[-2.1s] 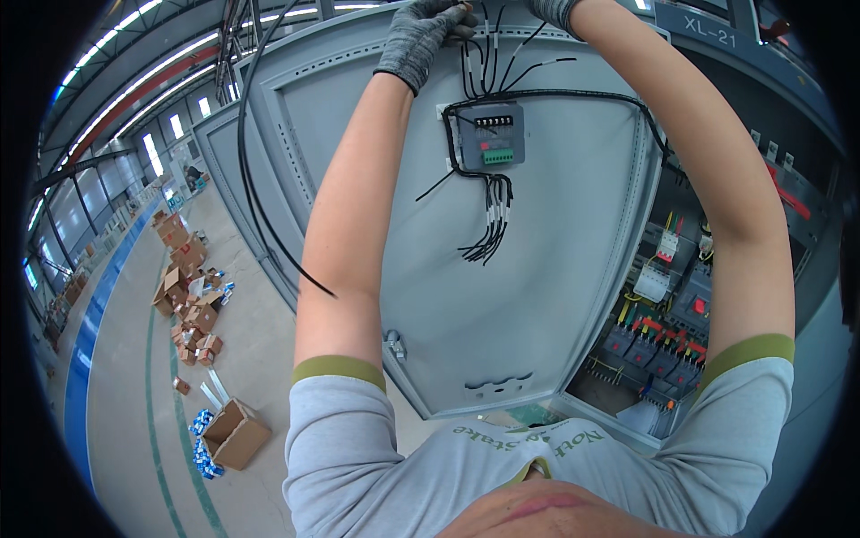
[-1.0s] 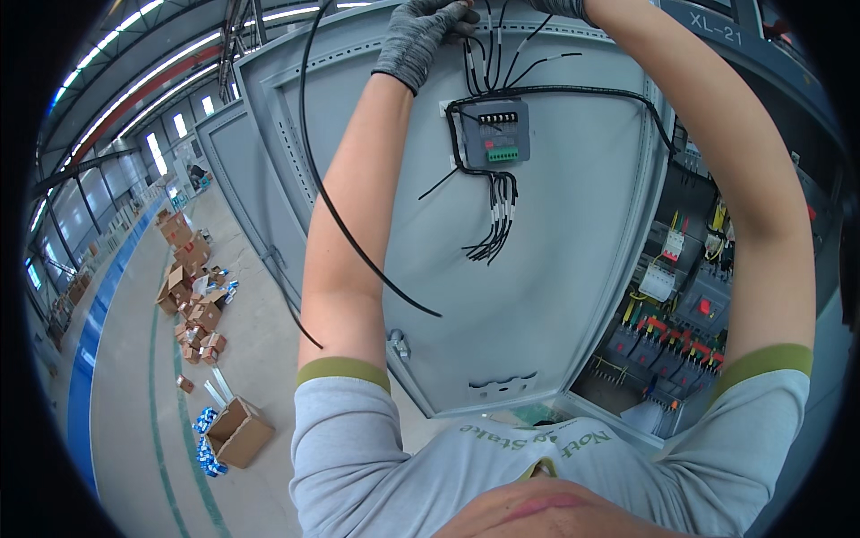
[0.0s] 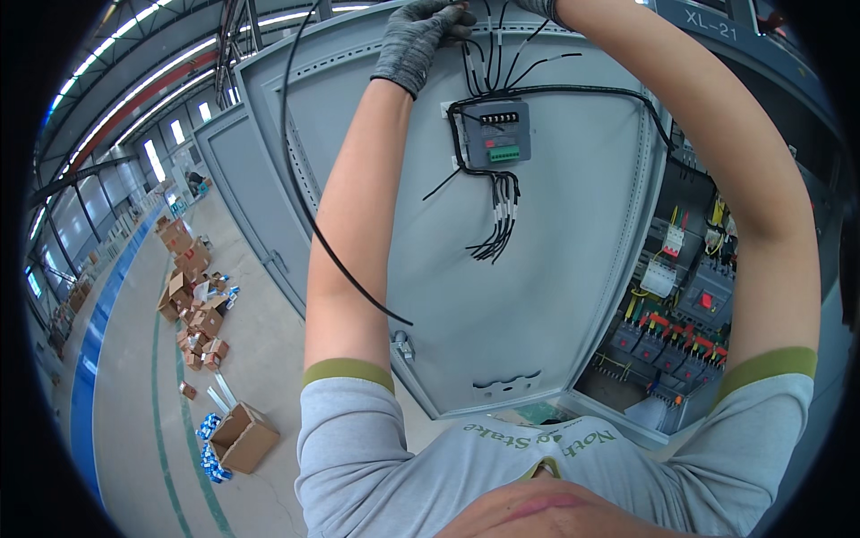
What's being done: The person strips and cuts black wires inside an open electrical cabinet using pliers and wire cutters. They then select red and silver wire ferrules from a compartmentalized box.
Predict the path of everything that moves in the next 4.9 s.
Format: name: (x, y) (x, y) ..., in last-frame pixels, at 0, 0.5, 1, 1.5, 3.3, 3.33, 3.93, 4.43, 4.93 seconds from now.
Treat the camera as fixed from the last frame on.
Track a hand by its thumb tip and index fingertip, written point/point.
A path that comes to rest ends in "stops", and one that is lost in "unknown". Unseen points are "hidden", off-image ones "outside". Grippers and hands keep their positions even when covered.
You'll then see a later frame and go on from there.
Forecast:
yellow-handled cutting pliers: hidden hidden hidden hidden (513, 319) (529, 331) (533, 419) (448, 387) (454, 282)
long black wire offcuts: (288, 155) (307, 150) (382, 294) hidden (495, 428) stops
left hand: (460, 8)/(462, 4) (469, 7)/outside (462, 5)/outside (461, 8)/(463, 2) (367, 20)/(369, 14) (351, 37)/(352, 27) (534, 390)/(534, 371) (430, 361)/(441, 355) (440, 194)/(431, 189)
right hand: outside outside outside outside (512, 321)/(507, 306) (520, 340)/(517, 324) (511, 434)/(511, 419) (461, 388)/(428, 390) (443, 281)/(434, 290)

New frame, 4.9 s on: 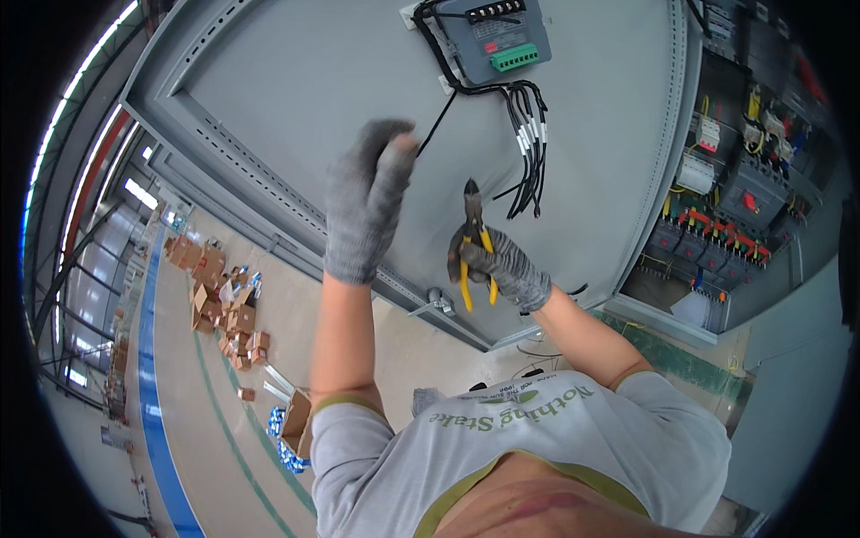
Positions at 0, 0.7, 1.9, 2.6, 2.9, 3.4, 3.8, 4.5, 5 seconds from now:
yellow-handled cutting pliers: (476, 242) (448, 159) (469, 154) (441, 136) (421, 113) (424, 96) (434, 102) (505, 299) (552, 339)
black cable tie tail: (435, 124) (447, 109) (451, 107) hidden hidden hidden hidden hidden hidden
black cable tie tail: (468, 25) (468, 25) (468, 25) (467, 25) (371, 31) (368, 29) (407, 10) hidden hidden
left hand: (428, 144)/(413, 135) (440, 100)/(438, 99) (440, 108)/(430, 104) (452, 30)/(446, 15) (408, 28)/(399, 21) (410, 29)/(402, 20) (420, 15)/(409, 11) (390, 364)/(389, 359) (447, 366)/(445, 361)
right hand: (462, 247)/(454, 256) (449, 167)/(422, 177) (466, 149)/(447, 173) (437, 123)/(410, 159) (427, 106)/(382, 132) (436, 70)/(386, 95) (441, 67)/(420, 102) (489, 306)/(494, 315) (539, 340)/(542, 344)

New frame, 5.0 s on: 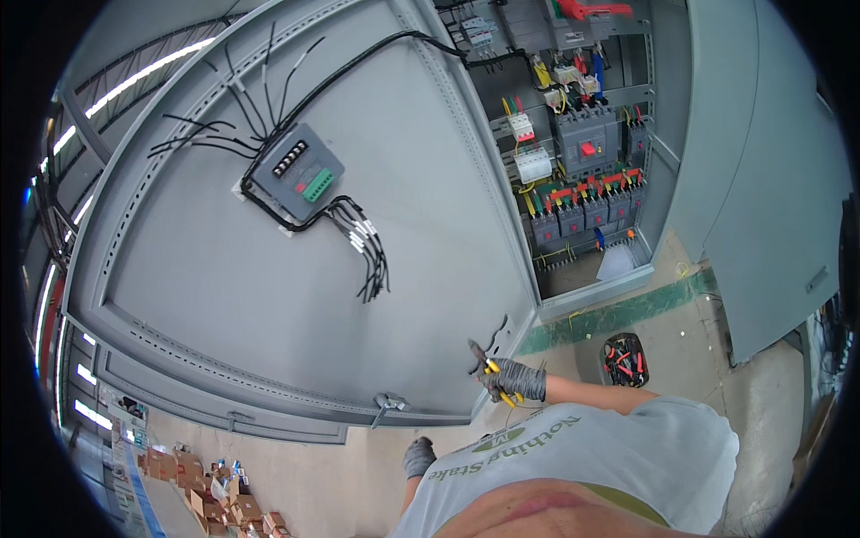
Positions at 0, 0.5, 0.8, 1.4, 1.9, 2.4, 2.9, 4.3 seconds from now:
yellow-handled cutting pliers: (490, 369) (525, 161) (442, 82) (433, 74) (428, 64) (492, 74) (454, 62) (459, 58)
grey cabinet door with wired module: (343, 245) (343, 245) (343, 245) (343, 245) (343, 245) (424, 188) (385, 176) (385, 176)
left hand: (434, 445)/(430, 443) (466, 260)/(460, 259) (431, 59)/(425, 44) (396, 59)/(397, 59) (378, 42)/(380, 47) (438, 26)/(433, 22) (448, 31)/(443, 25) (433, 22)/(437, 16)
right hand: (480, 376)/(485, 378) (515, 155)/(510, 177) (433, 84)/(432, 99) (423, 72)/(424, 93) (409, 66)/(427, 85) (477, 72)/(488, 90) (454, 66)/(462, 76) (450, 63)/(456, 75)

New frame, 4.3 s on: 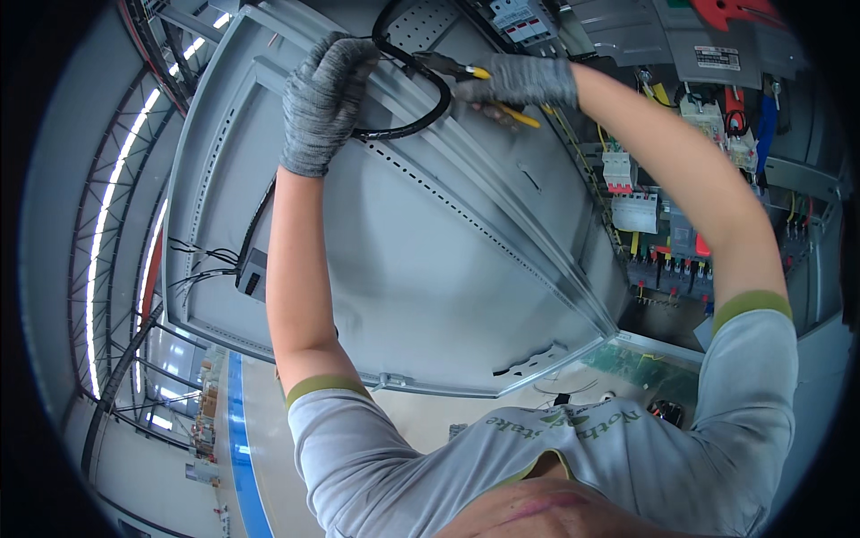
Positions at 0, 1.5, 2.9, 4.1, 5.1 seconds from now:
yellow-handled cutting pliers: (476, 81) (453, 61) (521, 84) (586, 216) (579, 233)
grey cabinet door with wired module: (370, 249) (370, 249) (353, 266) (438, 224) (482, 159)
left hand: (369, 66)/(374, 52) (355, 44)/(356, 13) (372, 9)/outside (323, 286)/(326, 287) (360, 197)/(363, 194)
right hand: (448, 102)/(476, 108) (443, 70)/(459, 94) (478, 77)/(504, 93) (574, 187)/(584, 171) (570, 205)/(581, 197)

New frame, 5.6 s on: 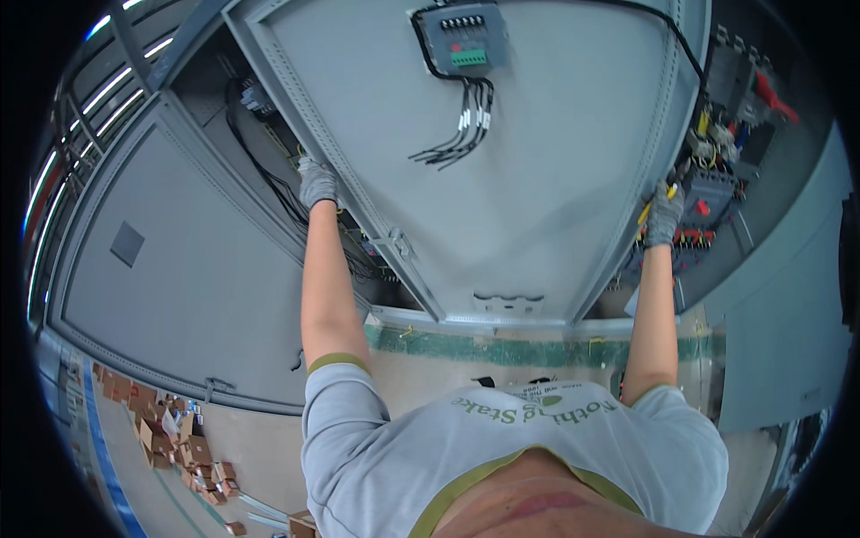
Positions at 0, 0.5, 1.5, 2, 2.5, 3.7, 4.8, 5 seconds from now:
yellow-handled cutting pliers: (661, 199) (669, 207) (569, 379) (616, 453) (621, 436) (619, 426) (619, 426) hidden
orange-handled wire stripper: hidden hidden hidden hidden hidden (627, 379) (673, 404) (689, 364)
grey cabinet door with wired module: (490, 155) (495, 157) (469, 169) stops
left hand: (325, 161)/(317, 163) (324, 168)/(310, 168) (381, 345)/(384, 330) (511, 396)/(513, 391) (559, 419)/(561, 415) (570, 420)/(571, 417) (666, 400)/(664, 392) (696, 372)/(689, 363)
right hand: (661, 181)/(668, 178) (663, 187)/(666, 186) (563, 384)/(563, 380) (616, 456)/(619, 451) (627, 432)/(634, 433) (623, 377)/(625, 381) (686, 407)/(679, 407) (703, 396)/(698, 370)

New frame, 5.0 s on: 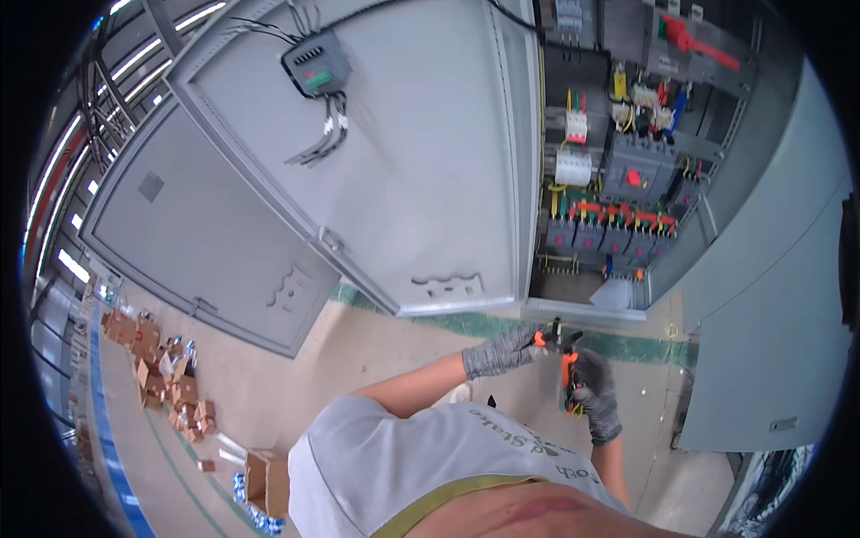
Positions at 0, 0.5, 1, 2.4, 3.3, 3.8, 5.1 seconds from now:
orange-handled wire stripper: (556, 344) (432, 291) (416, 215) outside outside outside (321, 1)
left hand: (551, 352)/(555, 343) (415, 292)/(434, 260) (330, 239)/(336, 210) outside outside outside (264, 13)/(271, 0)
right hand: (573, 388)/(582, 358) (408, 323)/(420, 288) (382, 250)/(397, 219) (363, 23)/outside (362, 26)/outside (373, 24)/outside (339, 30)/outside

